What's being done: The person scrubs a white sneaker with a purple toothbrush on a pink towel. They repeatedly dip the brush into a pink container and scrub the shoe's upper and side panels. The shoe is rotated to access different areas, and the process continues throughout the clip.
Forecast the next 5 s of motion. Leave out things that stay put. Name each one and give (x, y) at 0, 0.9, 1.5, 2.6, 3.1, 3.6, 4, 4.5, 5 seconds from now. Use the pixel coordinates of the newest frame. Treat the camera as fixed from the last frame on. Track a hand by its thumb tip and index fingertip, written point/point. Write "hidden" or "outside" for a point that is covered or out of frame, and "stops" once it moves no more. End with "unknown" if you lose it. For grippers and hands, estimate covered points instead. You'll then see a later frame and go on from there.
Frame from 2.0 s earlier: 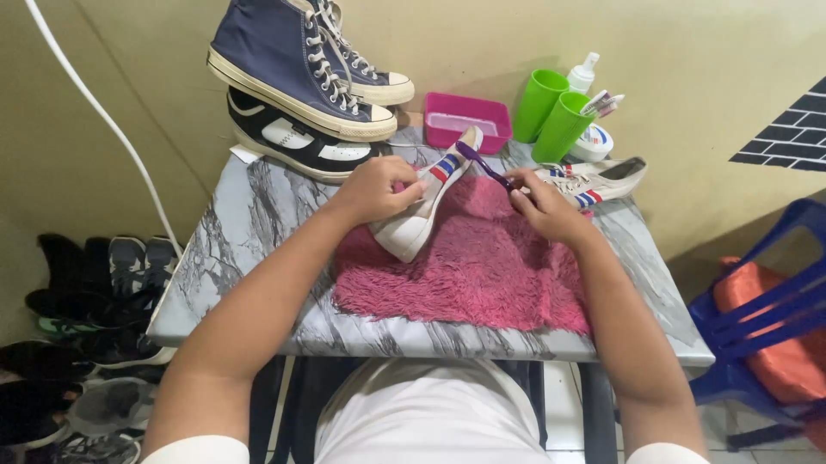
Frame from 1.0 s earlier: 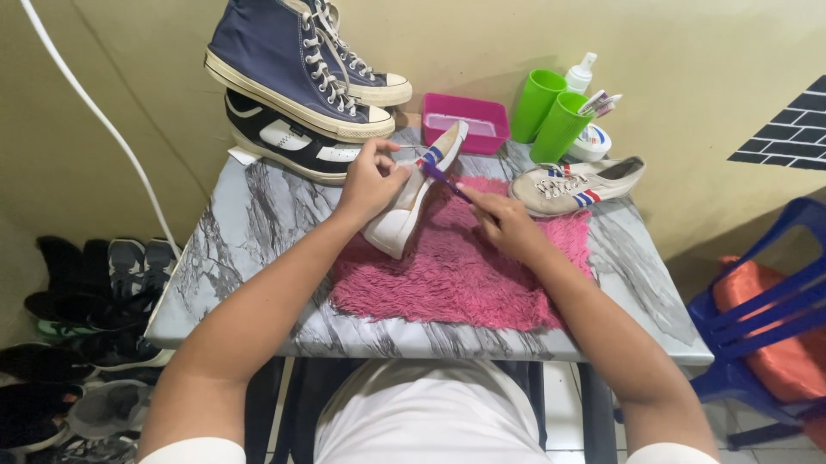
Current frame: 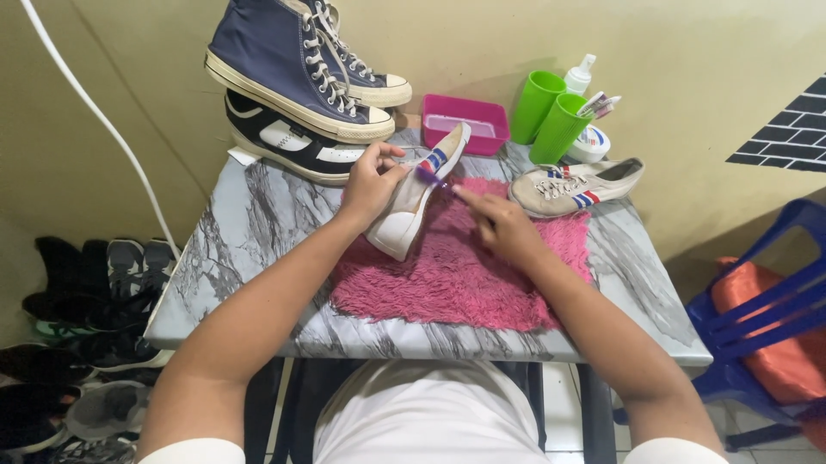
white sneaker with red and blue stripes: (418, 191) (419, 190) (419, 192) (420, 193) (420, 192) (418, 192) (424, 195) (432, 197) (449, 215)
purple toothbrush: (461, 195) (464, 190) (455, 199) (499, 129) (495, 129) (497, 127) (498, 117) (509, 109) (508, 121)
left hand: (404, 170)/(404, 157) (404, 171)/(405, 159) (404, 172)/(406, 160) (403, 175)/(406, 162) (402, 174)/(405, 162) (402, 177)/(408, 166) (411, 178)/(422, 162) (421, 175)/(425, 159) (442, 198)/(452, 193)
right hand: (473, 214)/(456, 193) (480, 207)/(459, 186) (476, 212)/(456, 195) (501, 141)/(499, 137) (495, 138)/(505, 123) (498, 138)/(506, 134) (498, 133)/(499, 134) (513, 129)/(511, 129) (511, 139)/(507, 137)

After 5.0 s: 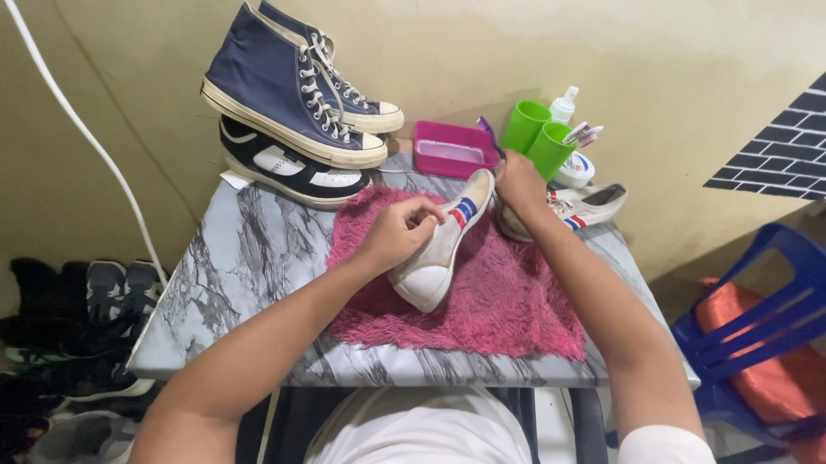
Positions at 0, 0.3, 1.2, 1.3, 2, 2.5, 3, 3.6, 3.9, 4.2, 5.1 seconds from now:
white sneaker with red and blue stripes: (441, 238) (435, 234) stops
purple toothbrush: (497, 147) (495, 146) (491, 181) (489, 188) (478, 208) (474, 207) (477, 211) (473, 221) (463, 251) (468, 248) (474, 232)
left hand: (434, 221)/(444, 217) (425, 222)/(432, 216) (422, 215)/(425, 217) (420, 215)/(417, 219) (417, 212)/(412, 215) stops
right hand: (501, 164)/(496, 161) (494, 169)/(488, 161) (497, 198)/(490, 175) (499, 206)/(492, 183) (492, 224)/(482, 209) (488, 224)/(480, 209) (490, 229)/(480, 214) (485, 233)/(472, 221) (481, 260)/(466, 248) (482, 261)/(465, 248) (487, 239)/(475, 230)

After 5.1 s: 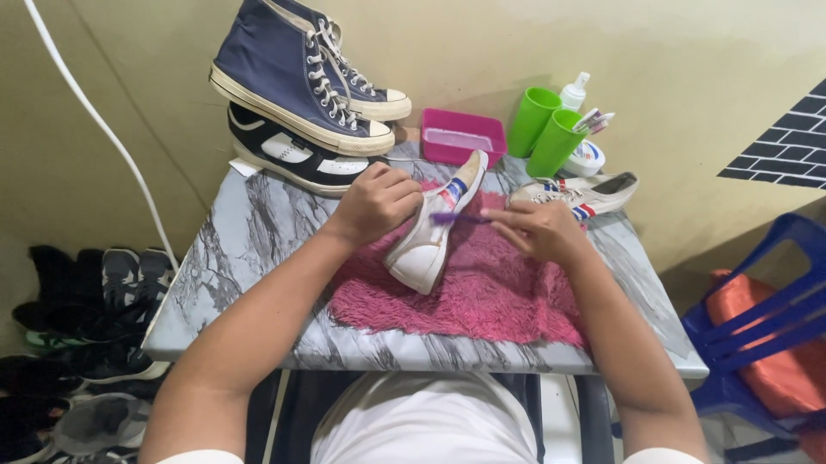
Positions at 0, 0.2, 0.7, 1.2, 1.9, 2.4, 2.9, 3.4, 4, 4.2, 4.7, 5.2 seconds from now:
purple toothbrush: (481, 219) (481, 215) (485, 207) (484, 207) (481, 209) (480, 212) (485, 205) (484, 206) (475, 213) (483, 205) (485, 201) (487, 198)
right hand: (494, 226)/(483, 217) (493, 221)/(484, 211) (500, 215)/(491, 205) (497, 219)/(490, 210) (491, 215)/(489, 210) (492, 217)/(486, 213) (499, 215)/(493, 207) (493, 209)/(482, 205) (480, 220)/(471, 211) (489, 214)/(480, 205) (491, 208)/(481, 198) (499, 203)/(488, 197)

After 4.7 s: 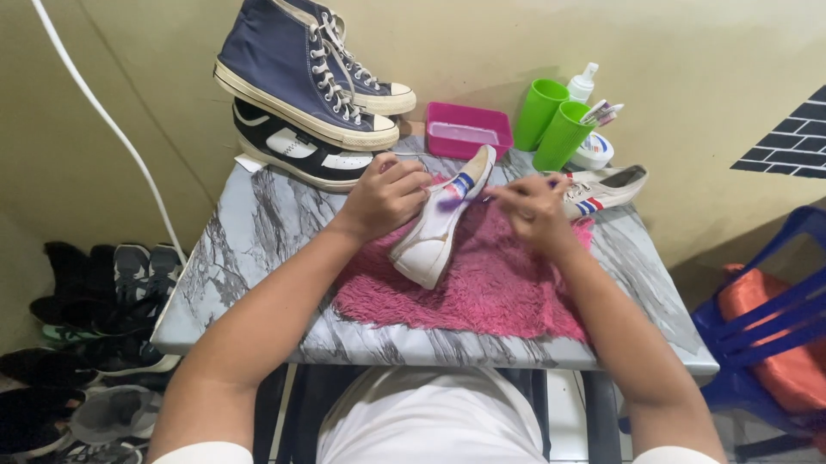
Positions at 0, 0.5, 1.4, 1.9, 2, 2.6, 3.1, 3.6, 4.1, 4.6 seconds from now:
purple toothbrush: (490, 197) (493, 194) (495, 197) (506, 189) (520, 171) (518, 172) (500, 193) (496, 199) (504, 214) (507, 222)
right hand: (496, 204)/(486, 194) (504, 199)/(493, 193) (498, 205)/(494, 196) (510, 196)/(508, 187) (524, 181)/(522, 170) (523, 182)/(522, 171) (503, 204)/(500, 194) (498, 210)/(491, 196) (510, 229)/(498, 214) (515, 245)/(503, 233)

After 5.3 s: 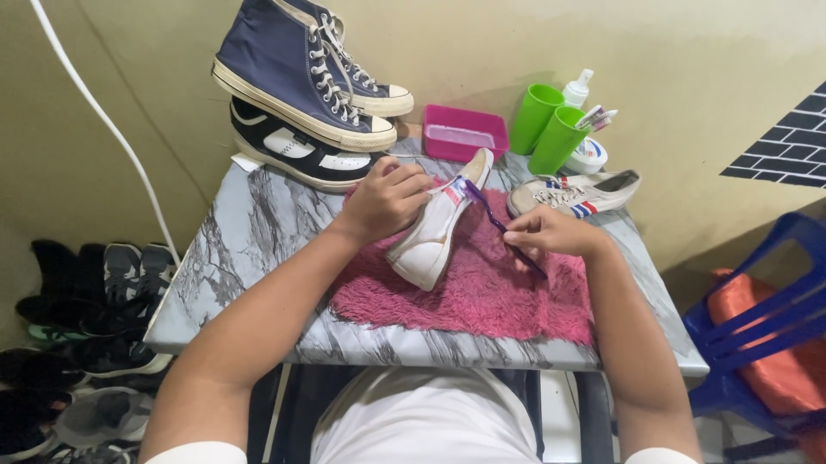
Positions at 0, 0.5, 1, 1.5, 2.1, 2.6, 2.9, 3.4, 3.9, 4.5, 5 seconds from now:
purple toothbrush: (502, 228) (498, 218) (494, 215) (515, 228) (527, 214) (504, 140) (492, 136) (497, 129) (504, 125) (510, 136) (491, 202)
left hand: (425, 193)/(424, 200) (430, 193)/(425, 201) (434, 197)/(429, 206) (439, 197)/(431, 205) (428, 192)/(426, 200) (421, 183)/(423, 190) (424, 182)/(420, 189) (406, 186)/(415, 190) (421, 189)/(426, 194) stops
right hand: (506, 243)/(496, 247) (507, 228)/(495, 228) (500, 228)/(491, 226) (525, 240)/(517, 237) (540, 228)/(528, 237) (505, 159)/(507, 160) (494, 142)/(499, 141) (495, 135)/(498, 134) (508, 138)/(507, 130) (516, 153)/(514, 138) (502, 203)/(488, 195)

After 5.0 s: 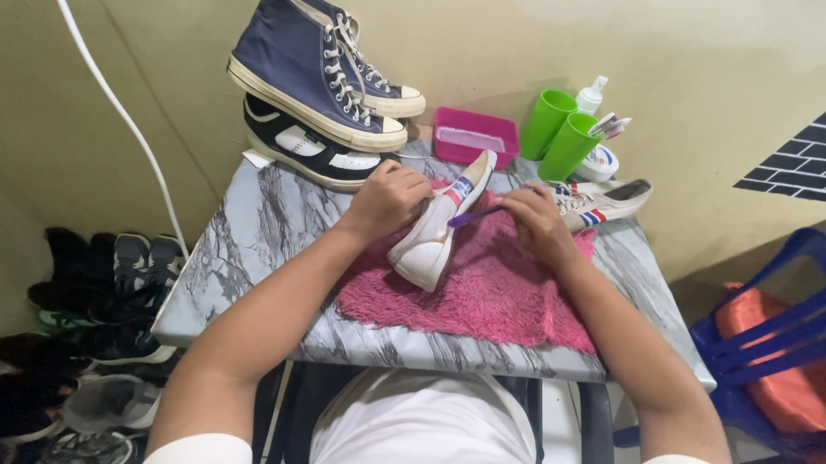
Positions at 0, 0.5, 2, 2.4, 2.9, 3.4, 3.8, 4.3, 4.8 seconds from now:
purple toothbrush: (498, 208) (499, 205) (506, 195) (489, 212) (504, 194) (496, 229) (498, 232) (506, 217) (505, 214)
right hand: (509, 209)/(495, 200) (509, 208)/(497, 197) (512, 205)/(504, 191) (500, 223)/(486, 209) (520, 207)/(512, 192) (507, 246)/(498, 239) (508, 248)/(502, 242) (511, 236)/(504, 224) (504, 224)/(497, 214)

